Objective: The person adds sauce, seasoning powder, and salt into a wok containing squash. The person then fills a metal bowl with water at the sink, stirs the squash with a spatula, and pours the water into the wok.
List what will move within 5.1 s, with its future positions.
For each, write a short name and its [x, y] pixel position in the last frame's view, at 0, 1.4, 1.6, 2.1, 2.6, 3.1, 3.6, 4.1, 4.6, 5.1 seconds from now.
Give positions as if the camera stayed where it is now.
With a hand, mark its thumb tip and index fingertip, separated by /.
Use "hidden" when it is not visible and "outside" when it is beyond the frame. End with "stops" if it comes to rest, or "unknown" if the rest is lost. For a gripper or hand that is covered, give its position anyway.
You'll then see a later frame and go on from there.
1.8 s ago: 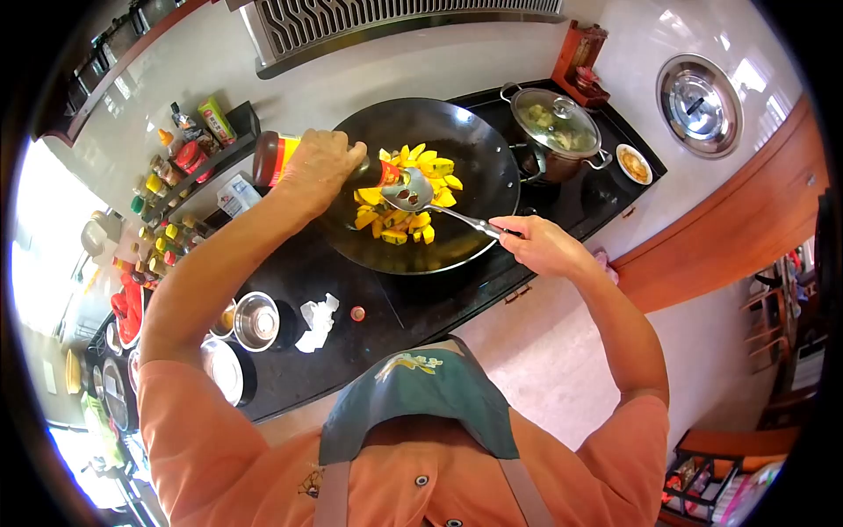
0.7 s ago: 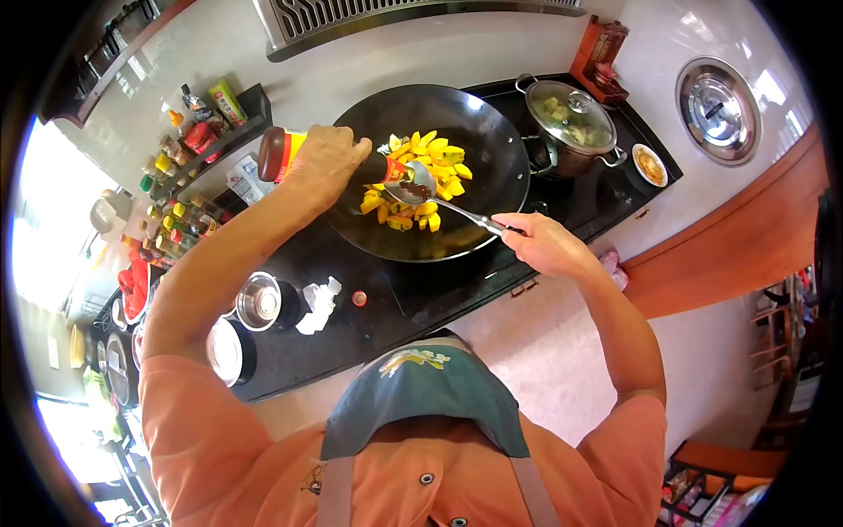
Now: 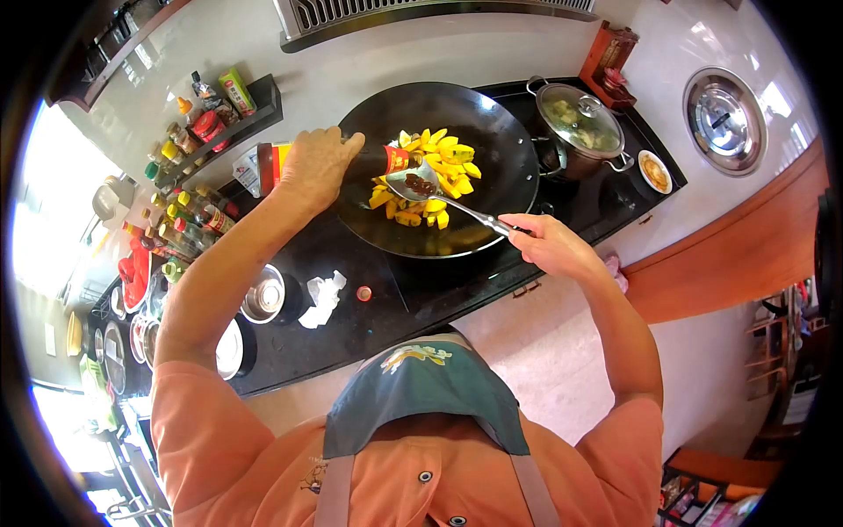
brown sauce bottle with red label: [329, 163] [314, 147] [292, 156] [243, 257] [250, 321] [241, 353] [386, 411] outside [675, 522] outside
metal spatula: [454, 203] [494, 157] [458, 180] [467, 176] [474, 197] [474, 197] [474, 197] hidden hidden hidden
red bottle cap: [364, 292] [364, 292] [364, 292] [364, 292] [364, 292] [410, 335] [478, 390] outside outside hidden
left hand: [333, 167]/[347, 149] [323, 171]/[310, 125] [309, 174]/[280, 141] [271, 262]/[237, 249] [287, 330]/[252, 311] [264, 366]/[240, 343] [394, 449]/[386, 392] outside/[616, 518] [673, 526]/[668, 526] outside
right hand: [515, 237]/[502, 224] [573, 218]/[560, 194] [506, 233]/[501, 206] [509, 234]/[496, 207] [445, 308]/[442, 288] [359, 304]/[363, 287] [485, 390]/[485, 386] outside outside unknown

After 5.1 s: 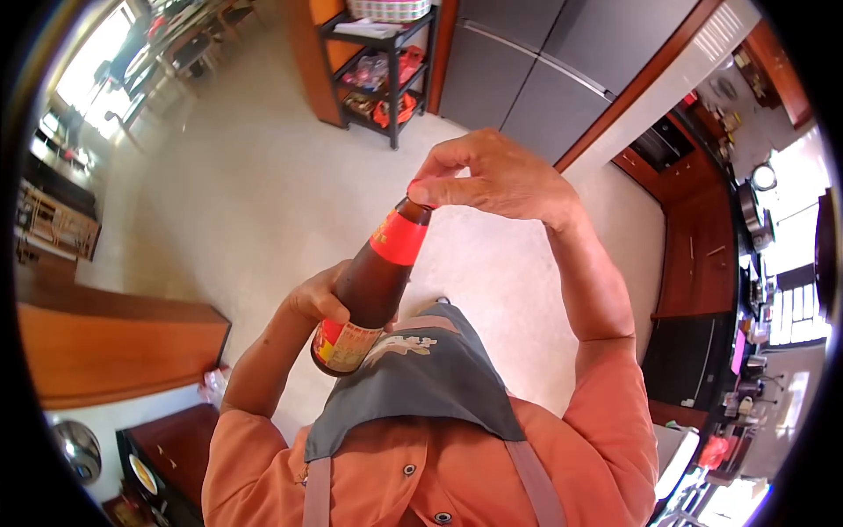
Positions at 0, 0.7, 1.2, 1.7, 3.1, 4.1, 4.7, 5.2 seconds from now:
brown sauce bottle with red label: [371, 287] [446, 36] outside outside outside hidden hidden hidden
red bottle cap: [419, 192] outside outside outside hidden hidden hidden hidden
gray refrigerator door: [626, 33] [626, 33] [626, 33] [626, 17] [679, 58] [627, 8] [631, 36] hidden
left hand: [343, 321]/[405, 279] [459, 50]/[452, 36] outside outside outside outside [550, 110]/[557, 113] [577, 231]/[585, 239]
right hand: [417, 195]/[426, 189] [518, 12]/[506, 28] [573, 71]/[562, 64] [585, 68]/[564, 72] [657, 67]/[663, 79] [616, 44]/[611, 41] [500, 206]/[494, 211] [501, 290]/[487, 310]

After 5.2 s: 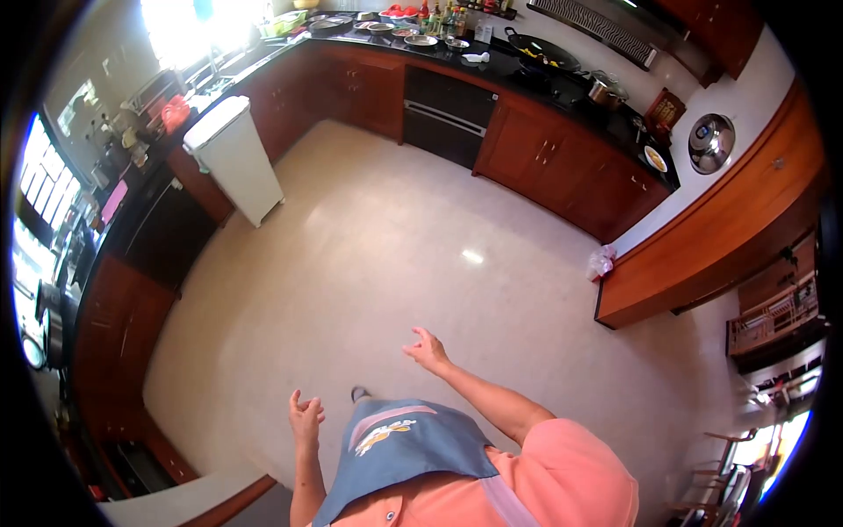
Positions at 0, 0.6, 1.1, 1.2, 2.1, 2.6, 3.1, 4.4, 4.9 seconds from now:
large metal bowl: [420, 41] [420, 41] [420, 41] [420, 41] [420, 41] [420, 40] [386, 26] [277, 36] [251, 52]
left hand: [315, 400]/[298, 391] [326, 185]/[318, 184] [373, 107]/[366, 112] [370, 100]/[362, 105] [349, 49]/[345, 55] [354, 50]/[350, 56] [332, 47]/[328, 53] [223, 55]/[219, 62] [218, 41]/[217, 45]
right hand: [403, 348]/[413, 331] [452, 275]/[455, 279] [460, 205]/[460, 211] [454, 172]/[455, 177] [422, 42]/[425, 47] [426, 43]/[429, 44] [397, 26]/[397, 27] [285, 29]/[285, 30] [260, 44]/[260, 44]

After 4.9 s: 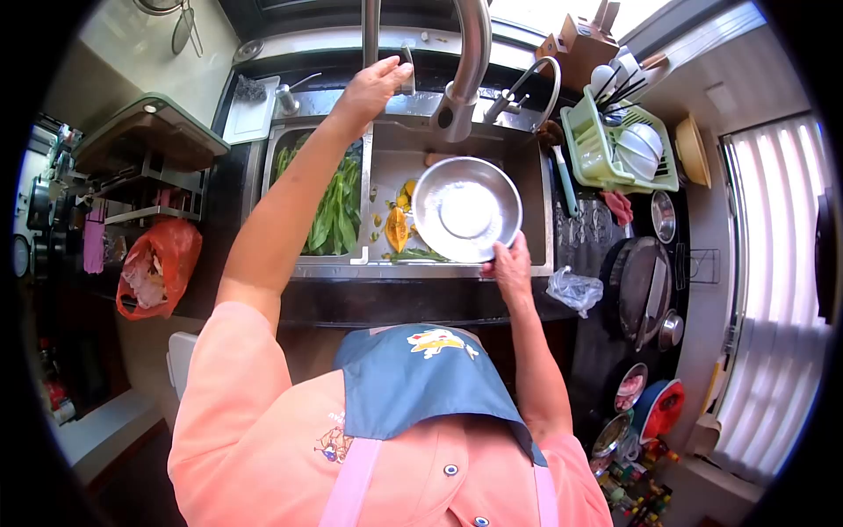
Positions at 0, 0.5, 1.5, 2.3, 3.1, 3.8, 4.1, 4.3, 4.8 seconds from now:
large metal bowl: [466, 209] [440, 172] [436, 183] [449, 191] [526, 299] [525, 484] [522, 520] [529, 526] [549, 514]
metal faucet lever: [407, 66] [420, 59] [435, 60] hidden hidden hidden hidden hidden hidden
left hand: [405, 66]/[402, 62] [423, 58]/[420, 55] [441, 62]/[432, 60] [422, 59]/[413, 57] [424, 220]/[449, 170] [514, 454]/[532, 436] [516, 502]/[529, 492] [523, 514]/[534, 506] outside
right hand: [496, 242]/[498, 232] [463, 201]/[467, 194] [461, 210]/[465, 201] [476, 218]/[479, 209] [539, 342]/[543, 330] [508, 504]/[512, 498] outside outside [533, 526]/[535, 523]

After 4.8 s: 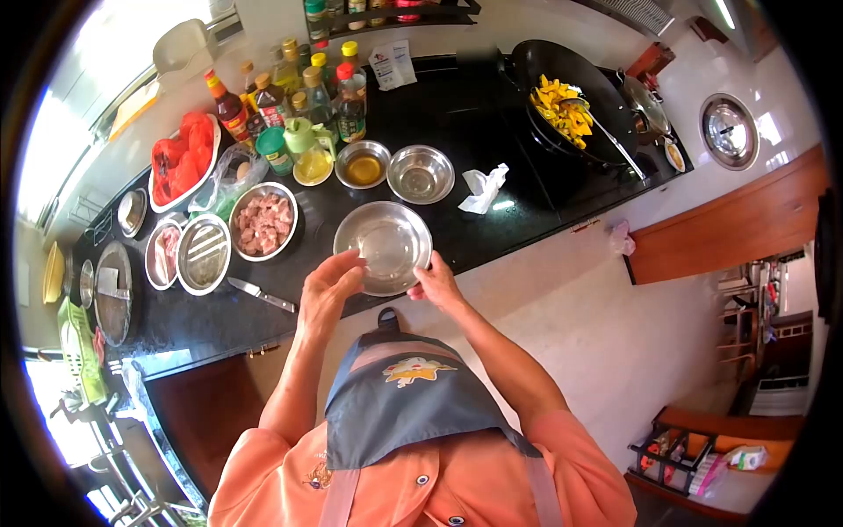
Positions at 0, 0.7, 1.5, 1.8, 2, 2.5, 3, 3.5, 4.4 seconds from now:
metal spatula: [606, 133] [605, 128] [608, 116] [645, 130] [615, 126] [633, 131] [607, 101] [598, 105] [611, 107]
small empty metal bowl: [420, 174] [420, 174] [441, 124] [449, 113] stops
yellow squash pieces: [561, 111] [561, 111] [561, 111] [561, 111] [561, 111] [561, 111] [569, 94] [571, 101] [570, 91]
left hand: [357, 270]/[358, 253] [438, 213]/[443, 209] [448, 138]/[444, 142] [460, 155]/[459, 160] [459, 158]/[451, 164] [469, 210]/[462, 209] [466, 202]/[461, 199] [474, 202]/[472, 200] [468, 206]/[467, 205]
right hand: [415, 266]/[417, 257] [637, 165]/[641, 140] [640, 142]/[639, 132] [680, 136]/[684, 143] [651, 132]/[652, 134] [669, 122]/[668, 128] [641, 110]/[641, 115] [619, 116]/[620, 114] [646, 108]/[642, 106]

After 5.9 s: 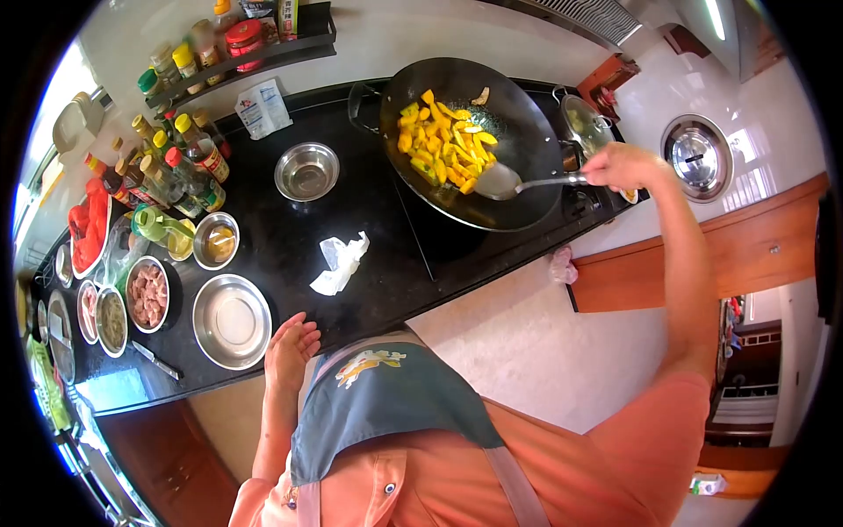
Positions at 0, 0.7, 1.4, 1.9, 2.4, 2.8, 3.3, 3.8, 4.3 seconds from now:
metal spatula: [531, 183] [541, 204] [553, 165] [463, 105] [565, 189] [487, 165] [552, 202] [526, 162] [459, 155]
yellow squash pieces: [444, 142] [459, 145] [459, 145] [449, 148] [463, 158] [458, 150] [460, 149] [459, 138] [468, 136]
left hand: [295, 323]/[302, 315] [290, 319]/[298, 312] [289, 326]/[297, 317] [294, 328]/[301, 319] [300, 314]/[309, 307] [307, 317]/[314, 310] [295, 323]/[304, 315] [297, 322]/[304, 315] [316, 314]/[324, 307]
right hand: [590, 180]/[588, 177] [589, 187]/[595, 195] [591, 164]/[594, 161] [515, 129]/[507, 117] [613, 204]/[614, 203] [524, 187]/[523, 179] [608, 190]/[604, 187] [585, 167]/[580, 170] [468, 173]/[469, 182]

